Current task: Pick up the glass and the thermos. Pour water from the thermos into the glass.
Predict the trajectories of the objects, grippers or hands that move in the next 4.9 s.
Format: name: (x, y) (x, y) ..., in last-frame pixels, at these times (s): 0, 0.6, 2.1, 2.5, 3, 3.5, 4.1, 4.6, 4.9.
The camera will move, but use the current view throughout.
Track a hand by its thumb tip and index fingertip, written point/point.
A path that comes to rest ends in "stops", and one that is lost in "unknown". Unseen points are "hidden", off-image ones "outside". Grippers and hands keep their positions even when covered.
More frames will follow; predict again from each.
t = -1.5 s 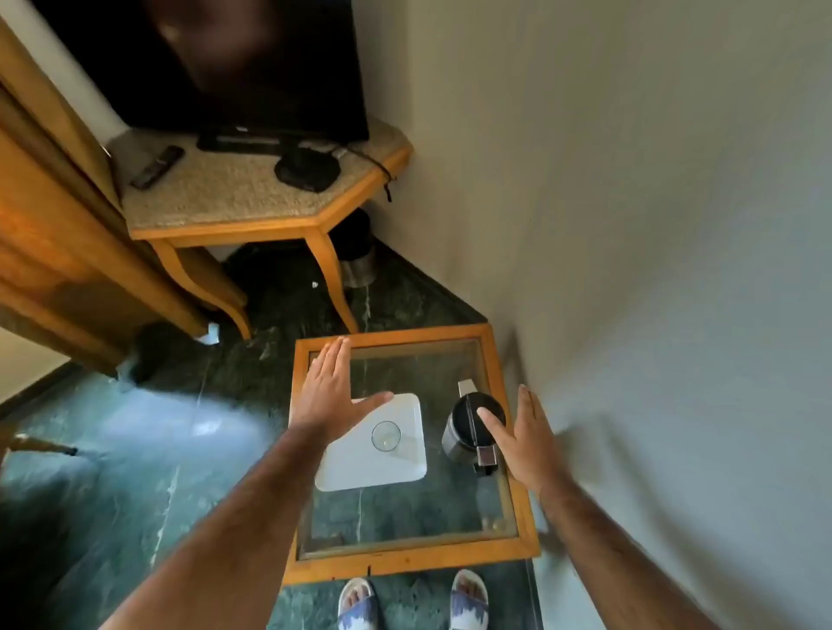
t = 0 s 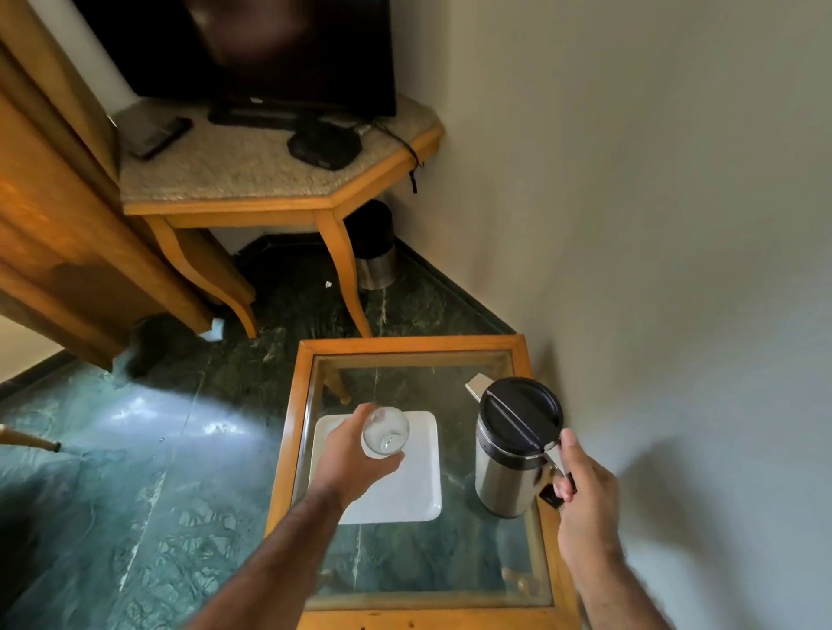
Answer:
clear drinking glass: (385, 433) (349, 357) (139, 225) (140, 235) (100, 253) (79, 271) (104, 290) (87, 316) (120, 325)
steel thermos with black lid: (515, 446) (569, 330) hidden hidden hidden hidden hidden hidden hidden
left hand: (405, 459)/(384, 415) (382, 380)/(342, 299) (300, 250)/(218, 73) (306, 261)/(226, 87) (290, 275)/(193, 81) (284, 291)/(181, 94) (285, 312)/(205, 120) (284, 329)/(189, 140) (283, 337)/(204, 161)
right hand: (566, 434)/(567, 494) (654, 184)/(691, 308) unknown

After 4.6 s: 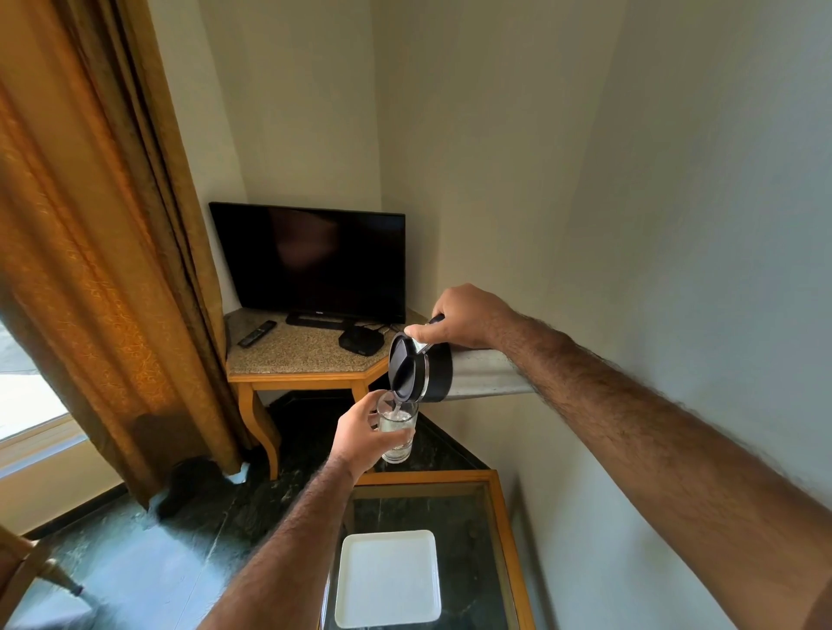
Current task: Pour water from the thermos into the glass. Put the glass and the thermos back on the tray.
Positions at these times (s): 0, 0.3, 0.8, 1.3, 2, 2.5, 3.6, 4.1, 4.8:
clear drinking glass: (397, 427) (396, 430) (397, 429) (398, 430) (396, 433) (394, 430) (395, 469) (400, 512) (404, 561)
steel thermos with black lid: (469, 369) (470, 372) (471, 373) (472, 376) (472, 382) (473, 402) (471, 454) (467, 501) (473, 532)
left hand: (416, 433)/(398, 395) (414, 435)/(396, 397) (414, 434)/(396, 395) (416, 436)/(397, 396) (414, 440)/(395, 401) (412, 442)/(394, 404) (414, 483)/(394, 453) (417, 530)/(399, 500) (416, 578)/(403, 546)
right hand: (406, 333)/(457, 332) (407, 335)/(457, 334) (408, 335)/(456, 337) (410, 337)/(460, 337) (411, 340)/(459, 341) (446, 320)/(484, 339) (503, 434)/(496, 434) (497, 488)/(491, 494) (504, 531)/(497, 527)

